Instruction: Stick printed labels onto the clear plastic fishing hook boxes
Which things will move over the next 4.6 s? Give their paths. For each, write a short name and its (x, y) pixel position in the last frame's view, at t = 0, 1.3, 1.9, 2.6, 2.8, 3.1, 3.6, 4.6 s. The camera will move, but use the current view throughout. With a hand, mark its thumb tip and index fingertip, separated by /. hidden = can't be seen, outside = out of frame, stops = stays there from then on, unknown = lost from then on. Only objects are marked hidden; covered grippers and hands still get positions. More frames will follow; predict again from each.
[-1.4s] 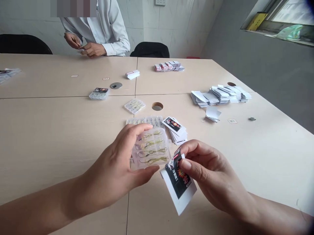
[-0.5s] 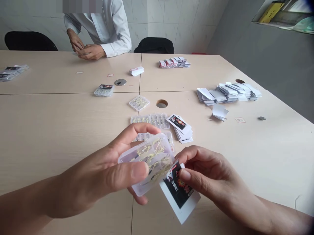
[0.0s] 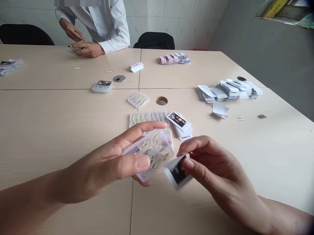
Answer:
clear plastic fishing hook box: (151, 154) (153, 171) (153, 173) (153, 173) (153, 173) (153, 174) (153, 175) (154, 179)
black printed label: (180, 170) (173, 181) stops
white label backing paper: (177, 183) (179, 206) stops
left hand: (139, 156)/(158, 127) (163, 169)/(181, 151) (162, 169)/(179, 153) (160, 166)/(178, 151) (161, 166)/(179, 152) (164, 167)/(182, 154) (164, 166)/(181, 154) (165, 169)/(180, 153)
right hand: (182, 159)/(184, 157) (177, 183)/(167, 170) (175, 182)/(166, 169) (175, 181)/(166, 168) stops

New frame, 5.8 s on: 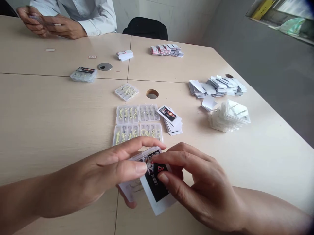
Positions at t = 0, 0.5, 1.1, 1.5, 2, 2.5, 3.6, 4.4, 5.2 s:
clear plastic fishing hook box: (136, 180) (134, 180) (131, 175) (132, 180) (139, 179) (141, 180) (136, 183) (140, 168) (135, 171)
black printed label: (156, 176) (154, 179) (157, 171) (154, 175) (154, 186) (155, 187) (152, 189) (141, 173) (146, 179)
white label backing paper: (163, 204) (160, 208) (166, 203) (166, 206) (166, 221) (166, 221) (161, 224) (148, 183) (156, 205)
right hand: (160, 175)/(150, 164) (161, 178)/(150, 167) (170, 162)/(157, 154) (170, 161)/(160, 159) (159, 172)/(159, 171) (162, 171)/(167, 178) (158, 171)/(159, 173) (161, 170)/(163, 174) (163, 173)/(149, 175)

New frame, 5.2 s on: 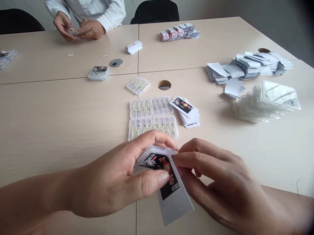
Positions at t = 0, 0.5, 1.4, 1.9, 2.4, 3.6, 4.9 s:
clear plastic fishing hook box: (152, 165) (151, 164) (152, 165) (150, 160) (151, 160) (150, 157) (150, 156)
black printed label: (163, 174) (159, 169) (156, 168) (153, 162) (152, 160) (151, 155) (150, 154)
white label backing paper: (176, 202) (176, 192) (176, 194) (173, 180) (172, 181) (173, 172) (177, 165)
left hand: (170, 173)/(178, 156) (170, 166)/(173, 156) (173, 175)/(178, 153) (173, 165)/(175, 152) (170, 167)/(174, 146) (172, 165)/(171, 145) (170, 164)/(170, 147)
right hand: (181, 168)/(167, 170) (182, 170)/(169, 174) (180, 165)/(170, 169) (186, 166)/(172, 171) (182, 164)/(171, 168) (183, 164)/(170, 167) (185, 163)/(171, 163)

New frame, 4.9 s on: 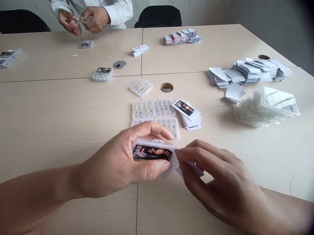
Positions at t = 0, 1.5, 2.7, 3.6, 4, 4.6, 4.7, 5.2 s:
clear plastic fishing hook box: (154, 155) (150, 154) (139, 158) hidden hidden hidden hidden hidden
black printed label: (153, 153) (154, 142) (143, 145) hidden hidden hidden hidden hidden
white label backing paper: (180, 166) (181, 153) (183, 150) hidden hidden hidden hidden hidden
left hand: (173, 164)/(173, 147) (155, 116)/(169, 125) (141, 111)/(161, 122) unknown
right hand: (187, 164)/(173, 163) (179, 143)/(179, 140) (192, 130)/(174, 123) (209, 211)/(201, 187) (202, 178)/(200, 167) (209, 174)/(208, 165) (212, 176)/(209, 167) unknown

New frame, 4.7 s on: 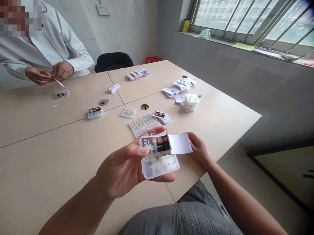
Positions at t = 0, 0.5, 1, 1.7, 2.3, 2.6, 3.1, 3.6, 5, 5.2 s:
clear plastic fishing hook box: (158, 155) (151, 141) (140, 131) (145, 138) (144, 141) (143, 141) (143, 140) (142, 140) (137, 136) (137, 136)
black printed label: (156, 144) (149, 132) (137, 122) (143, 128) (144, 129) (143, 129) (142, 128) (141, 128) (137, 124) (137, 123)
white label backing paper: (181, 144) (168, 128) (159, 121) (165, 127) (165, 126) (167, 127) (166, 126) (163, 125) (161, 122) (162, 121)
left hand: (149, 150)/(162, 127) (142, 129)/(153, 119) (128, 136)/(134, 106) (154, 161)/(138, 107) (154, 167)/(137, 110) (147, 170)/(139, 110) (147, 164)/(140, 112) (147, 163)/(139, 109) (138, 165)/(135, 109) (139, 164)/(135, 109)
right hand: (183, 137)/(182, 136) (178, 150)/(167, 109) (148, 137)/(139, 110) (154, 140)/(148, 116) (156, 139)/(150, 120) (156, 141)/(152, 122) (156, 139)/(151, 121) (157, 137)/(149, 119) (163, 131)/(152, 117) (164, 130)/(153, 116)

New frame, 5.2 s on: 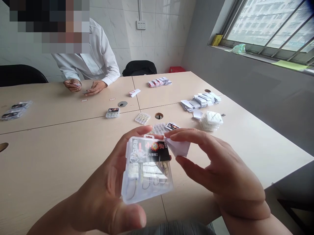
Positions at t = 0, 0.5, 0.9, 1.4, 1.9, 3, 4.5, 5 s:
clear plastic fishing hook box: (147, 169) (146, 166) (141, 163) (140, 157) (141, 160) (142, 160) (160, 170) (158, 169)
black printed label: (150, 151) (150, 148) (147, 146) (149, 140) (150, 143) (152, 143) (163, 156) (161, 156)
white label backing paper: (178, 147) (179, 143) (182, 140) (194, 150) (198, 161) (201, 165) hidden hidden
left hand: (141, 219)/(151, 130) (131, 211)/(150, 129) (109, 204)/(142, 124) (107, 155)/(154, 127) (113, 160)/(161, 127) (111, 159)/(157, 127) (157, 225)/(166, 141) (157, 228)/(165, 140)
right hand: (179, 156)/(169, 139) (185, 150)/(171, 139) (189, 144)/(175, 136) (194, 139)/(182, 141) (170, 174)/(165, 145) (174, 179)/(171, 162) (168, 184)/(158, 155) (169, 179)/(162, 157)

